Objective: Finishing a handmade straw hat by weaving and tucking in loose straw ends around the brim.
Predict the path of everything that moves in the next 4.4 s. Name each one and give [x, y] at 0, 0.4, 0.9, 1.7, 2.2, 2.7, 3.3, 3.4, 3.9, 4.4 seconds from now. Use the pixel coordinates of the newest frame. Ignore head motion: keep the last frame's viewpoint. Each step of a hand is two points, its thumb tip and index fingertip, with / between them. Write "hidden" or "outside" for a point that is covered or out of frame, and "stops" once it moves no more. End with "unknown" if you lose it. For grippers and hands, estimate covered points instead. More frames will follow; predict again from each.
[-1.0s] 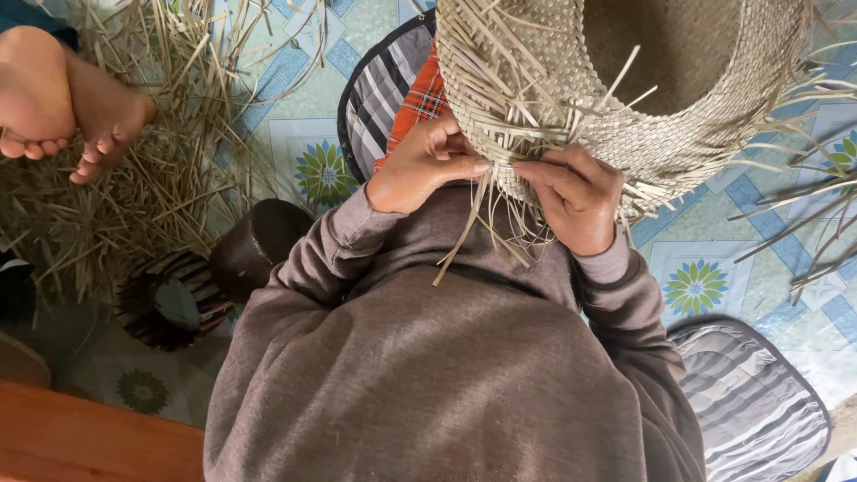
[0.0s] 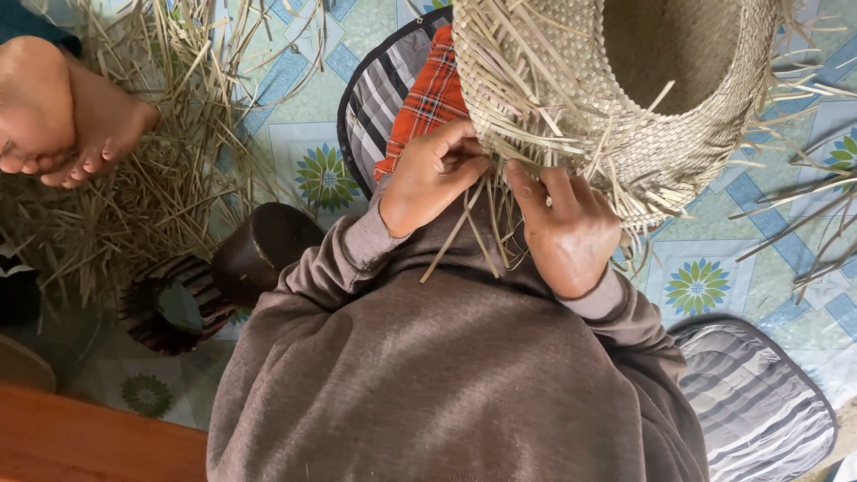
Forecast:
woven straw hat: [616, 94] [620, 92] [618, 91] [629, 103] [623, 104] [624, 105] [630, 104] [627, 101] [622, 83] [612, 78]
left hand: [487, 165]/[494, 136] [483, 168]/[492, 141] [488, 167]/[497, 128] [495, 215]/[504, 216] [490, 163]/[487, 158] [492, 158]/[491, 154] [521, 128]/[494, 137] [513, 143]/[503, 137] [499, 147]/[496, 139] [463, 113]/[460, 110]
right hand: [539, 172]/[514, 166] [529, 165]/[514, 163] [523, 156]/[522, 159] [528, 157]/[526, 159] [525, 161]/[527, 161] [526, 162]/[527, 161] [543, 129]/[545, 135] [544, 133]/[545, 137] [537, 147]/[528, 141] [626, 145]/[579, 128]

